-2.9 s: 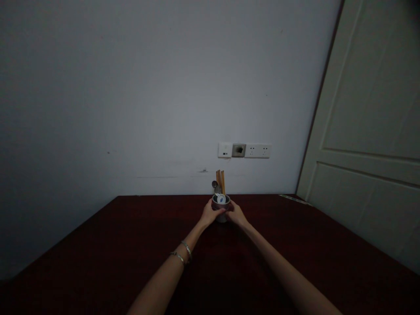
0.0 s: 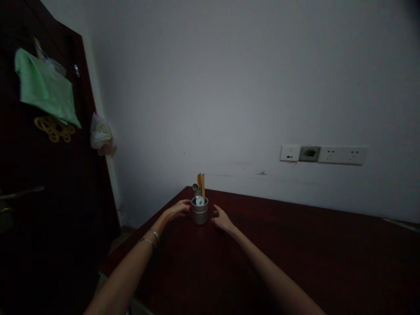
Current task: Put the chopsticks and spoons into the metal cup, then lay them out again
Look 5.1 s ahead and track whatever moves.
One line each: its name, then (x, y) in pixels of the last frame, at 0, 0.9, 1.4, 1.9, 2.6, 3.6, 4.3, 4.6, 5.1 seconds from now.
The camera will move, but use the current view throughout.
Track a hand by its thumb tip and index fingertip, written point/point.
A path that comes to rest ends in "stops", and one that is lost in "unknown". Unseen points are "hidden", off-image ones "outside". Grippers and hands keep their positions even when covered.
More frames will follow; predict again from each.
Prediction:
white ceramic spoon: (199, 202) (199, 202) (199, 202) (199, 202) (199, 202) (199, 202) (199, 203) (200, 200) (216, 179)
left hand: (190, 210)/(193, 203) (199, 180)/(198, 181) unknown
right hand: (211, 220)/(214, 205) (220, 212)/(216, 202) (212, 209)/(210, 197) (206, 210)/(207, 195) (211, 207)/(212, 193) (206, 199)/(210, 190) (203, 199)/(204, 200) (204, 194)/(204, 196) (222, 173)/(221, 175)

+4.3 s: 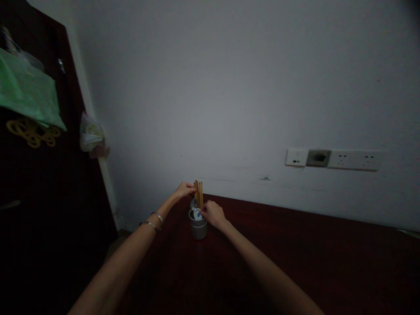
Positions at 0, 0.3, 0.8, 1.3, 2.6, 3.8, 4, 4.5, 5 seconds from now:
white ceramic spoon: (198, 215) (199, 213) (217, 189) (220, 224) (216, 230) stops
large metal spoon: hidden hidden hidden (193, 210) (193, 197) (176, 251) stops
left hand: (197, 189)/(196, 193) (197, 192)/(195, 194) (195, 192)/(194, 195) (194, 202)/(190, 205) (187, 179)/(187, 182) (176, 233)/(170, 237) (177, 234)/(171, 237) (178, 234)/(171, 237) (191, 198)/(191, 192)
right hand: (202, 212)/(203, 213) (202, 206)/(203, 208) (223, 181)/(222, 184) (224, 216)/(223, 218) (219, 223)/(220, 224) (223, 221)/(222, 225) (224, 220)/(223, 222) (227, 219)/(225, 219) (228, 218)/(226, 218)

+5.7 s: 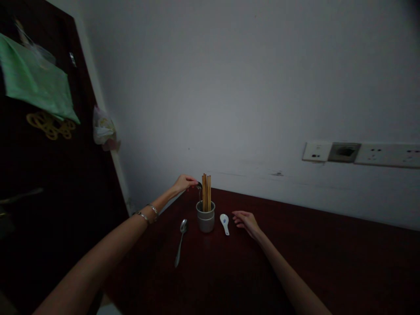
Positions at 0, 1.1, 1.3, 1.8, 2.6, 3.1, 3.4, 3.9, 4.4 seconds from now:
small thin metal spoon: (200, 198) (213, 179) (218, 180) (228, 184) (222, 199) stops
wooden chopstick: hidden hidden hidden hidden hidden (204, 196) (201, 192) (189, 169) (188, 198)
wooden chopstick: hidden hidden hidden hidden hidden (205, 197) (202, 193) (191, 170) (190, 197)
left hand: (198, 183)/(198, 184) (207, 153)/(207, 154) (210, 155)/(209, 157) (206, 169)/(204, 168) (209, 193)/(209, 193) (208, 193)/(208, 194) (205, 186)/(205, 189) (189, 159)/(189, 161) (190, 182)/(191, 185)
right hand: (235, 213)/(233, 213) (213, 176)/(213, 172) (216, 180)/(216, 180) (228, 184)/(227, 186) (224, 198)/(224, 200) (222, 198)/(223, 199) (221, 189)/(220, 191) (216, 167)/(213, 166) (185, 199)/(189, 206)

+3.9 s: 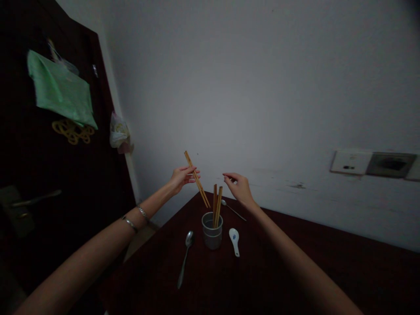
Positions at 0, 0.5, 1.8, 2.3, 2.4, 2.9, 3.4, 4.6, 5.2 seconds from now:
wooden chopstick: (196, 179) (195, 211) (162, 272) stops
wooden chopstick: (198, 179) (196, 213) (224, 309) (217, 289) stops
wooden chopstick: (218, 207) (218, 207) (218, 207) (218, 207) (218, 207) (218, 206) (217, 193) hidden (198, 217)
wooden chopstick: (219, 208) (219, 208) (219, 208) (219, 208) (219, 208) (220, 207) (221, 192) (257, 229) (258, 225)
left hand: (197, 168)/(197, 169) (196, 194)/(197, 197) (169, 250)/(164, 256) (196, 210)/(193, 214) (201, 205)/(200, 208) (211, 199)/(210, 203) (218, 189)/(218, 189) unknown
right hand: (226, 177)/(223, 175) (190, 214)/(195, 222) (221, 307)/(226, 307) (228, 228)/(228, 234) (227, 214)/(226, 215) (217, 201)/(217, 203) (220, 178)/(220, 182) (249, 215)/(251, 216) (228, 200)/(227, 200)

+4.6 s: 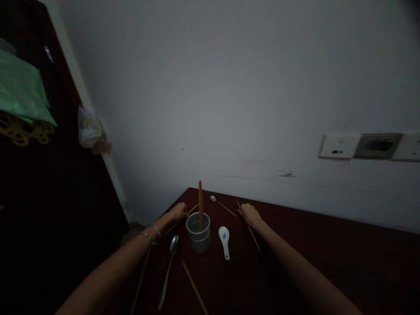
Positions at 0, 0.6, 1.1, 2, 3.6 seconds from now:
wooden chopstick: (200, 207) (200, 207) (200, 206) hidden (166, 224)
wooden chopstick: (202, 207) (202, 207) (202, 206) (241, 239) (226, 296)
right hand: (239, 211)/(241, 211) (216, 198)/(214, 197) (202, 200)/(200, 200) (233, 219)/(231, 219) (225, 292)/(219, 294)

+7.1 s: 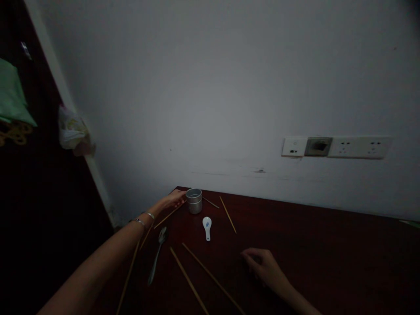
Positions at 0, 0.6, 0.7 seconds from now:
right hand: (244, 253)/(241, 259) (233, 280)/(228, 278) (243, 272)/(237, 272)

